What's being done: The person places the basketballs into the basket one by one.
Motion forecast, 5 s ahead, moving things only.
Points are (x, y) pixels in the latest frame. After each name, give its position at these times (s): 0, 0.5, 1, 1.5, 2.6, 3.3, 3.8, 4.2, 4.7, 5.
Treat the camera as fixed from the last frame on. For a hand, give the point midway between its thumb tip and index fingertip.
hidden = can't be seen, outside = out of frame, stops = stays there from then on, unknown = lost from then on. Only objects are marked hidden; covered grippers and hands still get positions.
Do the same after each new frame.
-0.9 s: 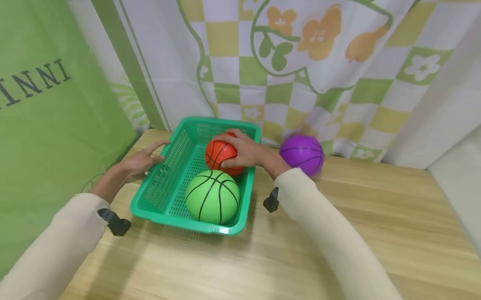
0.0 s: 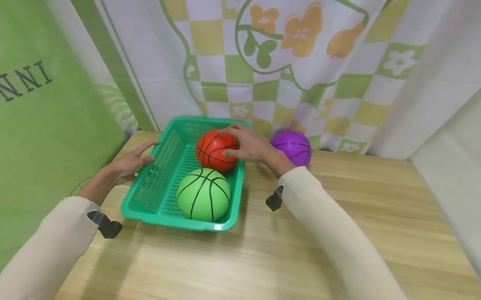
right hand: (224, 143) (236, 142) (254, 143) (270, 145) (310, 151) (315, 150) (307, 148) (297, 146) stops

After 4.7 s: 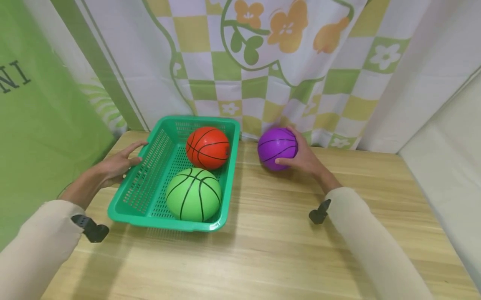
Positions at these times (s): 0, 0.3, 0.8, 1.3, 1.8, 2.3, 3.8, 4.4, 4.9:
purple basketball: (277, 149) (278, 149) (274, 142) (268, 138) (248, 135) (223, 134) (161, 147) (161, 145) (160, 151)
right hand: (285, 143) (285, 143) (282, 136) (277, 133) (255, 130) (231, 126) (166, 143) (163, 143) (158, 147)

